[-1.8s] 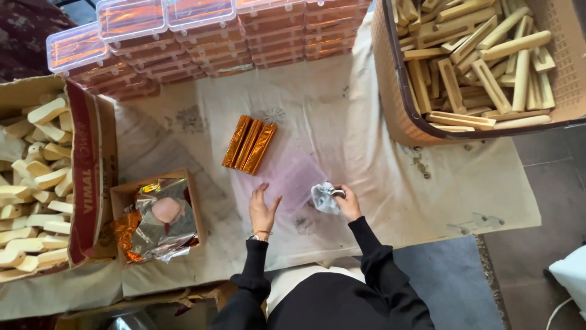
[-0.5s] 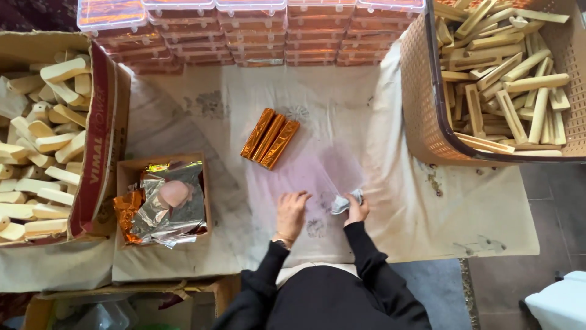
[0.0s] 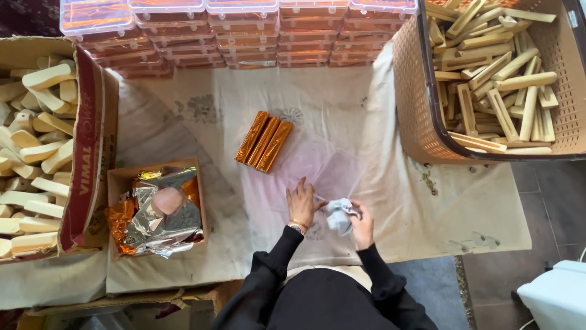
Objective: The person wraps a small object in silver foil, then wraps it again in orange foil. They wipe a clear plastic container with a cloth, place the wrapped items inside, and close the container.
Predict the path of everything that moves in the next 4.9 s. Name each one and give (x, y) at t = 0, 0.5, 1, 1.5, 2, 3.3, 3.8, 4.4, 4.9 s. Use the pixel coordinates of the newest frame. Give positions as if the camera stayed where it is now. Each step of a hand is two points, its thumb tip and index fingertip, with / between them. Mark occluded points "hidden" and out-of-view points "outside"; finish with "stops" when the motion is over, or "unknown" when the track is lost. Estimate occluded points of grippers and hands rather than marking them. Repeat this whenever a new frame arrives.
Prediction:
small white wiping cloth: (339, 215) (326, 197) (312, 193) (310, 201) (310, 177) (332, 171) (327, 170) (331, 173) (314, 170)
left hand: (325, 200)/(312, 189) (306, 184)/(301, 179) (311, 211)/(301, 184) (304, 206)/(301, 185) (310, 209)/(301, 182) (310, 202)/(300, 177) stops
right hand: (348, 214)/(348, 202) (328, 211)/(321, 197) (314, 202)/(308, 194) (307, 214)/(307, 200) (288, 200)/(303, 183) (317, 183)/(322, 174) (314, 189)/(319, 178) (319, 185)/(324, 178) (304, 177)/(308, 173)

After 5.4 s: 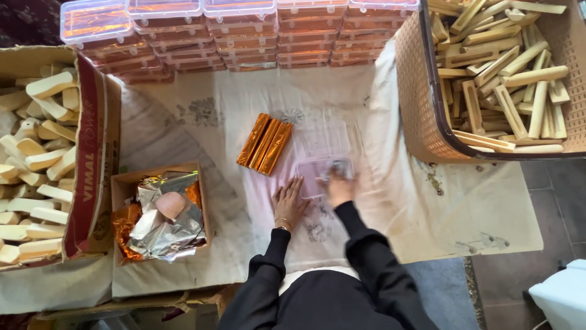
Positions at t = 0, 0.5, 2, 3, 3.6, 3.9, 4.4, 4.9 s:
small white wiping cloth: (340, 170) (338, 169) (338, 170) (335, 180) (310, 180) (332, 180) (313, 174) (335, 168)
right hand: (317, 180)/(333, 165) (316, 180)/(326, 167) (322, 191)/(331, 173) (303, 198)/(331, 176) (295, 198)/(305, 178) (318, 190)/(326, 183) (301, 200)/(307, 181) (306, 191)/(319, 165)

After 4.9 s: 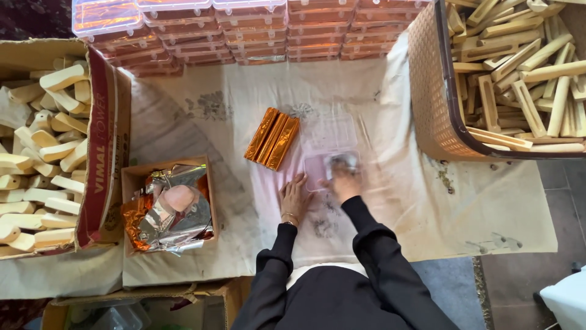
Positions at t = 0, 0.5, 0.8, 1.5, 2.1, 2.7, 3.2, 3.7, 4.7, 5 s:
small white wiping cloth: (342, 164) (319, 167) (322, 174) (349, 166) (343, 165) (331, 171) (327, 168) (326, 181) (335, 164) (342, 165)
right hand: (313, 187)/(326, 161) (304, 190)/(312, 171) (310, 197)/(318, 185) (325, 179)/(341, 163) (316, 187)/(330, 166) (313, 195)/(320, 172) (311, 192)/(315, 171) (309, 203)/(319, 183) (310, 182)/(322, 162) (318, 182)/(330, 164)

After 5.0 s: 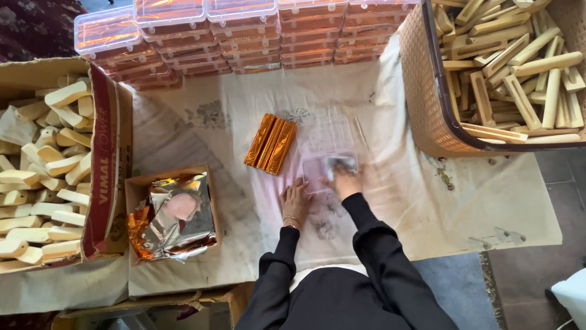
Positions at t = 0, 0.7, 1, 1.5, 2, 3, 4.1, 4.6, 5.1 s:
small white wiping cloth: (341, 165) (336, 168) (318, 168) (342, 166) (316, 181) (368, 131) (364, 139) stops
left hand: (312, 195)/(305, 182) (314, 195)/(306, 181) (310, 198)/(307, 182) (312, 195)/(305, 182) (313, 207)/(306, 183) (313, 195)/(305, 182) (259, 157)/(258, 151) (260, 150)/(253, 138) (246, 149)/(244, 142)
right hand: (318, 182)/(329, 165) (318, 183)/(330, 162) (303, 194)/(309, 172) (320, 187)/(334, 164) (304, 193)/(312, 189) (363, 147)/(373, 131) (331, 178)/(338, 163) stops

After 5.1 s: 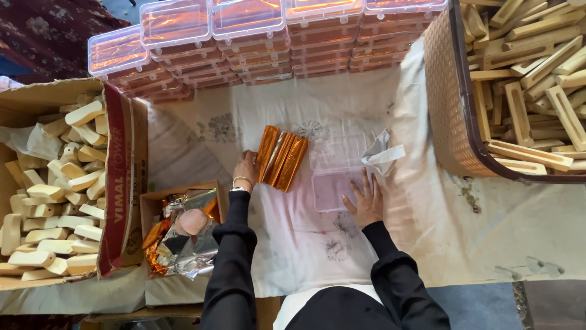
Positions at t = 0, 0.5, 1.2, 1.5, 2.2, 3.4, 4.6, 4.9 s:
orange foil-wrapped bar: (266, 152) (265, 149) (282, 183) (323, 197) (327, 202) (336, 221) (344, 190) (347, 194)
left hand: (258, 161)/(255, 154) (268, 162)/(256, 151) (282, 189)/(282, 185) (321, 208)/(322, 200) (326, 216)/(313, 197) (326, 225)/(333, 214) (333, 199)/(332, 187) (335, 199)/(335, 189)
right hand: (343, 196)/(351, 179) (345, 196)/(353, 180) (331, 207)/(341, 187) (328, 208)/(331, 190) (333, 210)/(334, 197) (359, 195)/(354, 193) (375, 197)/(378, 190) (368, 202)/(376, 193)

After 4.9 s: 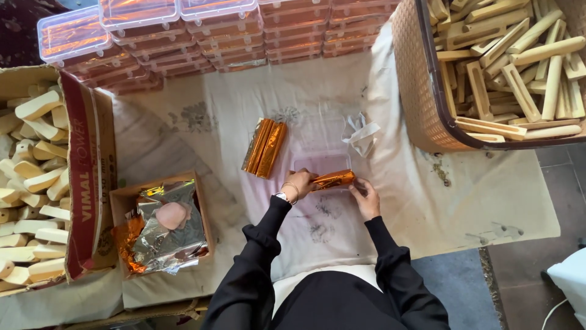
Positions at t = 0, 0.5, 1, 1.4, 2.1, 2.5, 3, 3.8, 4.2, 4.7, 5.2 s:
small white wiping cloth: (361, 135) (361, 135) (361, 135) (361, 135) (361, 135) (361, 135) (361, 135) (397, 128) (392, 133) stops
left hand: (318, 187)/(317, 177) (316, 185)/(316, 178) (300, 188)/(297, 175) (296, 185)/(285, 171) (292, 186)/(291, 177) (296, 190)/(291, 179) (298, 190)/(294, 177) (288, 193)/(286, 189) (266, 181)/(263, 178) (270, 167)/(264, 153) (274, 170)/(267, 155)
right hand: (350, 187)/(357, 178) (351, 187)/(355, 178) (357, 182)/(357, 176) (349, 178)/(351, 169) (348, 183)/(348, 175) (355, 183)/(353, 171) (351, 185)/(352, 164) (379, 151)/(393, 132) (353, 182)/(356, 172) (355, 189)/(365, 173) (356, 190)/(368, 175)

